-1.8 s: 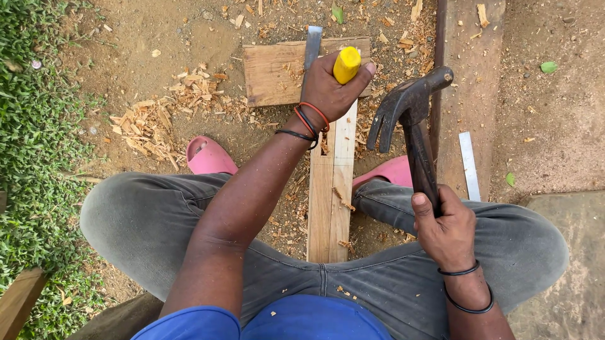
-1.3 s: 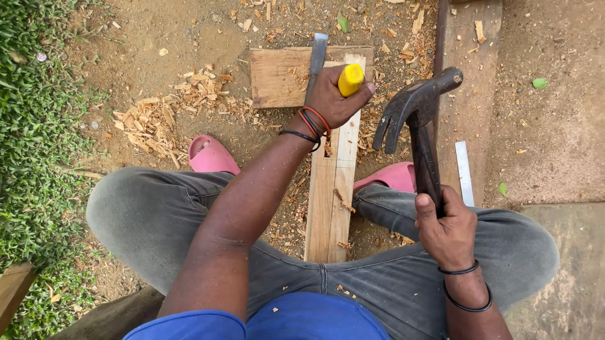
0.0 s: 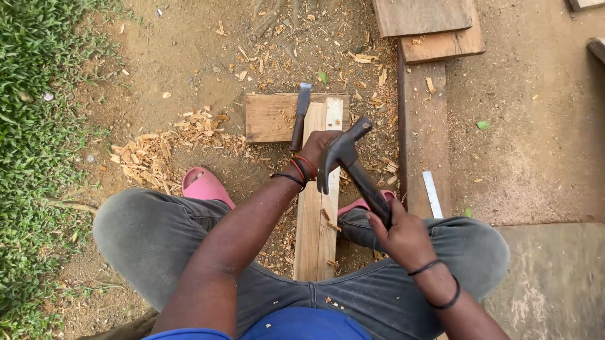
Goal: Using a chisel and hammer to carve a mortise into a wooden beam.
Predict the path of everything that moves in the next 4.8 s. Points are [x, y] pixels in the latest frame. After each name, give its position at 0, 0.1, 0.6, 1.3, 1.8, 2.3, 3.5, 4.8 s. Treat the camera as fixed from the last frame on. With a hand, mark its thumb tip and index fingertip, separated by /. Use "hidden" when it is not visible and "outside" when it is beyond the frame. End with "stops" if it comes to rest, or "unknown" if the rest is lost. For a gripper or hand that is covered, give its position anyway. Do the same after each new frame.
yellow-handled chisel: hidden hidden hidden [326, 173] [315, 95] [318, 99] [317, 104] hidden
claw hammer with dark handle: [357, 173] [355, 176] [353, 175] [350, 184] [407, 158] [408, 155] [404, 159] [359, 164]
left hand: [353, 150]/[344, 147] [351, 151]/[346, 145] [349, 160]/[343, 157] [342, 180]/[338, 171] [330, 89]/[321, 98] [342, 78]/[330, 95] [341, 101]/[330, 109] [351, 145]/[347, 138]
right hand: [380, 214]/[396, 201] [371, 215]/[390, 207] [374, 216]/[395, 204] [362, 220]/[380, 220] [397, 202]/[395, 217] [401, 200]/[398, 214] [397, 201]/[396, 216] [374, 211]/[391, 203]

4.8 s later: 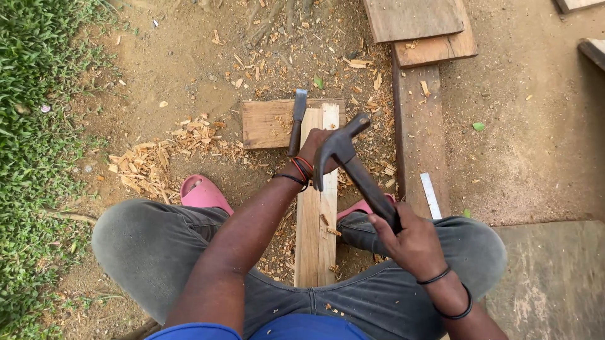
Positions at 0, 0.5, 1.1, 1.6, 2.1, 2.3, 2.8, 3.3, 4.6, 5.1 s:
yellow-handled chisel: hidden [339, 150] [337, 150] [333, 152] [327, 148] [331, 151] [329, 150] [308, 174] [327, 121] [316, 112]
claw hammer with dark handle: [357, 172] [534, 222] [541, 248] [539, 245] [399, 169] [536, 235] [378, 172] [390, 159] [403, 162] [399, 156]
left hand: [350, 153]/[346, 146] [352, 156]/[344, 155] [350, 158]/[342, 157] [345, 159]/[337, 156] [341, 155]/[333, 152] [342, 159]/[334, 156] [344, 156]/[337, 148] [327, 157]/[316, 168] [350, 113]/[343, 122] [341, 108]/[324, 121]
right hand: [373, 219]/[390, 210] [436, 228]/[442, 216] [460, 237]/[458, 208] [469, 244]/[455, 222] [401, 225]/[410, 216] [461, 230]/[458, 205] [367, 216]/[383, 207] [382, 205]/[386, 217] [394, 208]/[394, 222] [391, 202]/[393, 216]

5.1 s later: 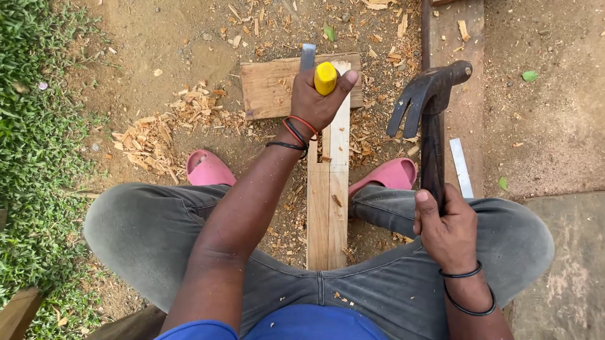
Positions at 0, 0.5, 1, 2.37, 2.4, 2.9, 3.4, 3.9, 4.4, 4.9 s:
yellow-handled chisel: [325, 84] [329, 82] [336, 100] [338, 131] [340, 130] [346, 142] [330, 103] [315, 68] [311, 75] [318, 77]
claw hammer with dark handle: [431, 132] [427, 135] [476, 127] [428, 153] [481, 168] [375, 161] [363, 167] [421, 140] stops
left hand: [355, 76]/[336, 93] [360, 75]/[340, 91] [363, 92]/[347, 105] [365, 135]/[357, 128] [367, 134]/[353, 132] [365, 149]/[360, 140] [364, 132]/[354, 131] [337, 57]/[326, 74] [342, 61]/[326, 83] [348, 68]/[331, 87]
right hand: [420, 191]/[422, 205] [417, 191]/[419, 203] [453, 199]/[453, 196] [423, 226]/[441, 208] [443, 233]/[458, 214] [393, 220]/[415, 210] [381, 214]/[403, 207] [403, 196]/[415, 201] [409, 196]/[416, 202] [408, 194]/[417, 198]

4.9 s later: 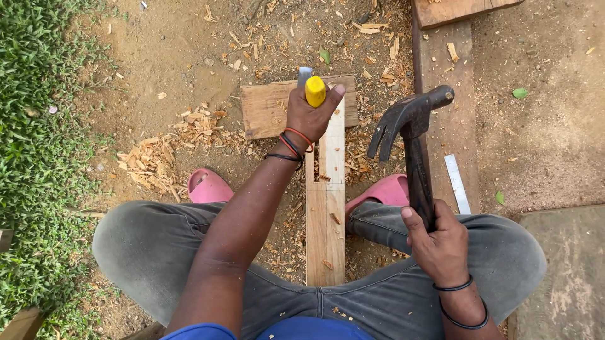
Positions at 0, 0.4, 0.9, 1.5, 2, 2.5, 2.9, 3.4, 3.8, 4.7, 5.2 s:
yellow-handled chisel: [315, 97] [313, 96] [322, 103] [336, 127] [341, 131] [346, 146] [344, 150] [342, 144] [341, 163] [339, 207] [321, 134]
claw hammer with dark handle: [416, 154] [415, 155] [409, 154] [604, 290] [401, 157] [372, 171] outside [404, 160] [366, 180] [396, 172] [551, 166]
left hand: [342, 89]/[327, 107] [341, 86]/[327, 106] [347, 105]/[336, 111] [360, 128]/[350, 133] [362, 135]/[356, 133] [367, 149]/[364, 139] [362, 154]/[353, 152] [363, 146]/[352, 144] [361, 150]/[357, 137] [359, 189]/[347, 189] [343, 128]/[334, 139]
right hand: [404, 208]/[414, 212] [405, 210]/[413, 213] [403, 210]/[412, 214] outside/[581, 247] [420, 228]/[435, 227] [411, 223]/[428, 218] [584, 290]/[566, 252] [412, 230]/[426, 225] [404, 235]/[421, 217] [398, 226]/[411, 219] [455, 236]/[453, 219]

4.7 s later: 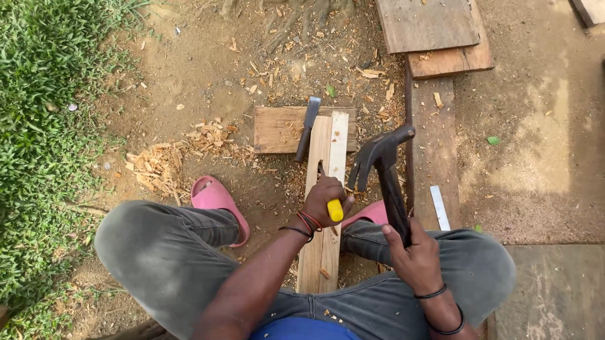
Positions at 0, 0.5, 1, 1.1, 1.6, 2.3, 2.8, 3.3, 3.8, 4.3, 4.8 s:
yellow-handled chisel: [334, 206] [326, 140] [329, 145] [329, 146] [318, 192] [325, 95] [328, 103] [332, 107] [331, 104] [335, 116] [333, 125]
claw hammer with dark handle: [389, 178] [510, 160] [357, 174] [400, 163] [367, 167] [399, 161] [405, 153] [402, 155] [399, 154] [394, 156] [453, 145]
left hand: [354, 192]/[343, 191] [346, 137]/[337, 146] [349, 153]/[345, 151] [351, 153]/[343, 153] [340, 180]/[327, 181] [344, 81]/[334, 96] [353, 102]/[340, 110] [356, 104]/[346, 109] [356, 99]/[347, 106] [359, 116]/[347, 121] [357, 121]/[342, 129]
right hand: [386, 224]/[398, 221] [438, 212]/[437, 205] [372, 221]/[388, 207] [384, 216]/[398, 204] [372, 211]/[389, 213] [394, 204]/[402, 213] [398, 200]/[402, 210] [396, 200]/[402, 211] [394, 200]/[401, 211] [391, 202]/[399, 212] [420, 201]/[422, 203]

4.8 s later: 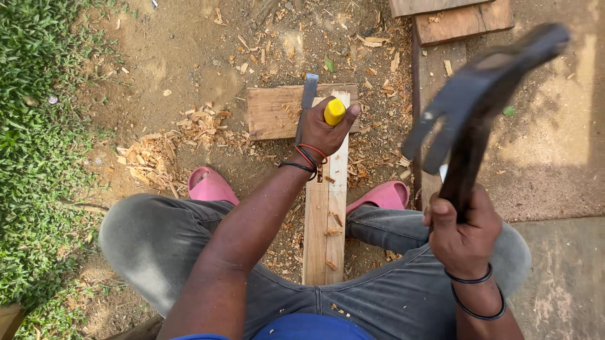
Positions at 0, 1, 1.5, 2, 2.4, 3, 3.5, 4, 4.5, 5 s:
yellow-handled chisel: [333, 114] [345, 140] [343, 141] [343, 144] [332, 111] [319, 73] [325, 88] [325, 98] [325, 93] [311, 94]
claw hammer with dark handle: [471, 132] [432, 174] outside [472, 167] [363, 180] [432, 155] [435, 150] [431, 150] [427, 152] [424, 152]
left hand: [358, 108]/[343, 117] [361, 140]/[357, 141] [366, 149]/[350, 152] [365, 153]/[351, 152] [357, 153]/[357, 147] [334, 63]/[323, 73] [353, 85]/[338, 95] [351, 93]/[338, 103] [351, 87]/[341, 97] [336, 91]/[327, 99]
right hand: [435, 199]/[437, 198] [415, 227]/[435, 216] [566, 280]/[552, 238] [422, 221]/[437, 215] [378, 222]/[397, 219] [412, 202]/[417, 208] [413, 198]/[414, 200] [412, 200]/[414, 204] stops

